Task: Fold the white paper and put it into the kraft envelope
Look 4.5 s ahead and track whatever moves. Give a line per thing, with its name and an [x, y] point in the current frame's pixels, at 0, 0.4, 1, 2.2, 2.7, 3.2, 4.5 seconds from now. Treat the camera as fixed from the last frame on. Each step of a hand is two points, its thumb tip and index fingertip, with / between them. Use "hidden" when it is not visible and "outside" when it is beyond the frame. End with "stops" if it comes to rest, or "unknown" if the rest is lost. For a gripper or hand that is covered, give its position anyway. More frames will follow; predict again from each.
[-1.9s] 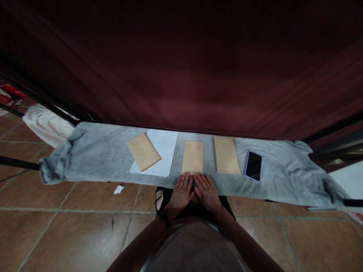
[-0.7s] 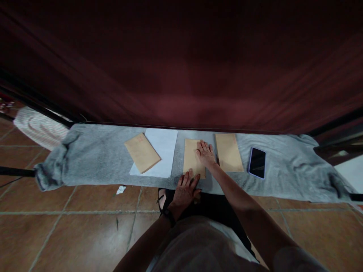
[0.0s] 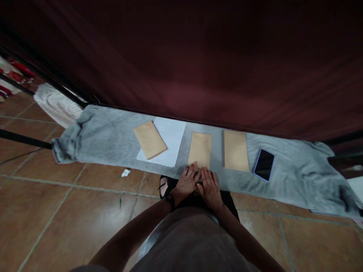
left hand: [197, 182]/[201, 170] [198, 184]/[200, 169] [193, 182]/[193, 167] [197, 180]/[197, 169] [190, 169]/[192, 160] [192, 168]/[191, 163] [201, 166]/[199, 165]
right hand: [199, 184]/[201, 171] [200, 185]/[202, 172] [203, 184]/[205, 171] [204, 184]/[203, 172] [204, 185]/[203, 171] [203, 184]/[203, 171] [211, 170]/[214, 160]

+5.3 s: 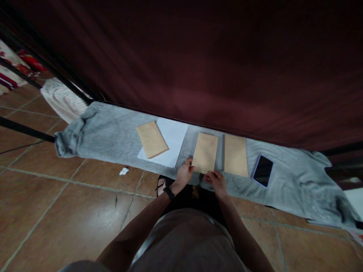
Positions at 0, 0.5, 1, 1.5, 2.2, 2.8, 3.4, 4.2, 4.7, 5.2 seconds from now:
kraft envelope: [205, 153] [204, 154] [204, 153] [204, 153] [204, 152] [207, 145] [205, 155] [202, 153] stops
left hand: [193, 168]/[194, 161] [204, 184]/[207, 172] [204, 186]/[207, 172] [198, 183]/[202, 170] unknown
right hand: [208, 172]/[209, 175] [208, 170]/[208, 173] [212, 174]/[213, 170] [201, 185]/[204, 173] [206, 180]/[205, 173] [213, 169]/[211, 162] [206, 171]/[200, 175] [201, 182]/[202, 170] stops

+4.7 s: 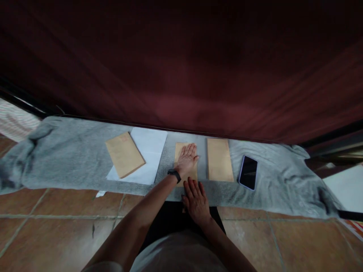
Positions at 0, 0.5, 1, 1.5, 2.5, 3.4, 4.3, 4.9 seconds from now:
kraft envelope: [186, 161] [186, 161] [186, 161] [186, 161] [186, 161] [186, 164] [183, 172] [188, 162]
left hand: [198, 156]/[196, 147] [198, 166]/[198, 157] [194, 189]/[195, 174] [183, 201]/[186, 185] [179, 195]/[182, 184] [175, 183]/[173, 177] [175, 174]/[172, 172] [175, 165]/[177, 164]
right hand: [185, 196]/[185, 182] [184, 197]/[185, 183] [187, 199]/[186, 186] [192, 200]/[192, 188] [197, 186]/[196, 178] [194, 185]/[198, 184] [192, 196]/[191, 200] [200, 191]/[196, 181]

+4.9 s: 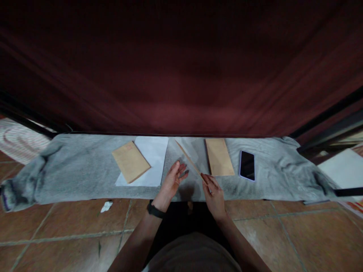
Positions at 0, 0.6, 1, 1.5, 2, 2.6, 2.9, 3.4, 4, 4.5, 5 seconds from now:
kraft envelope: [191, 161] [189, 171] [188, 170] [191, 164] [208, 160] [221, 156] stops
left hand: [179, 163]/[180, 163] [181, 166]/[179, 166] [177, 164]/[177, 166] [193, 175]/[190, 171] [201, 174]/[197, 167] [198, 179]/[197, 177] [197, 180]/[197, 178] [195, 181]/[195, 179] [161, 182]/[154, 176] [150, 176]/[144, 169] [135, 177]/[137, 175]
right hand: [204, 184]/[200, 175] [195, 196]/[188, 188] [197, 194]/[189, 185] [210, 178]/[206, 181] [217, 178]/[218, 184] [226, 170]/[227, 176] [225, 171]/[226, 177] [224, 171]/[225, 177] [218, 180]/[217, 182] [218, 181]/[217, 181] [194, 178]/[192, 178]

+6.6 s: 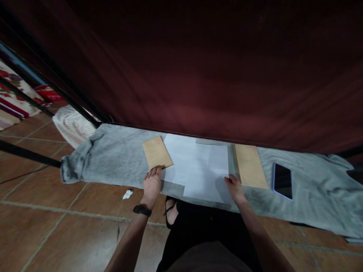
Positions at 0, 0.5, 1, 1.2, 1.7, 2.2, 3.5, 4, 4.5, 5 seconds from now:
left hand: [159, 174]/[163, 169] [178, 178]/[180, 171] [193, 173]/[196, 166] [192, 166]/[196, 159] [189, 162]/[191, 155] [206, 181]/[207, 170] [213, 196]/[213, 180] stops
right hand: [224, 177]/[225, 181] [227, 175]/[227, 179] [229, 176]/[229, 180] [230, 176]/[229, 180] [229, 175]/[230, 179] [228, 175]/[227, 174] [230, 181]/[225, 174] [229, 180]/[224, 173] [212, 187]/[210, 177] [214, 190]/[217, 177]

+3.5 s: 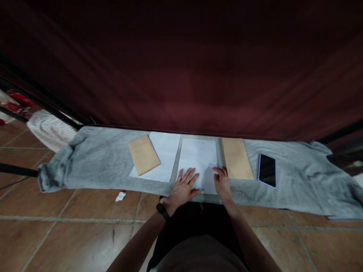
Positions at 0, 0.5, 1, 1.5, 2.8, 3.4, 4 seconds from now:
left hand: [200, 192]/[199, 176] [201, 191]/[202, 175] [198, 191]/[200, 176] [199, 191]/[200, 175] [195, 172]/[194, 160] [194, 167]/[191, 156] [196, 151]/[194, 142]
right hand: [216, 175]/[211, 169] [215, 175]/[210, 168] [198, 183]/[197, 173] [200, 185]/[203, 173] [200, 173]/[202, 162] [204, 172]/[210, 161] [203, 172]/[210, 160]

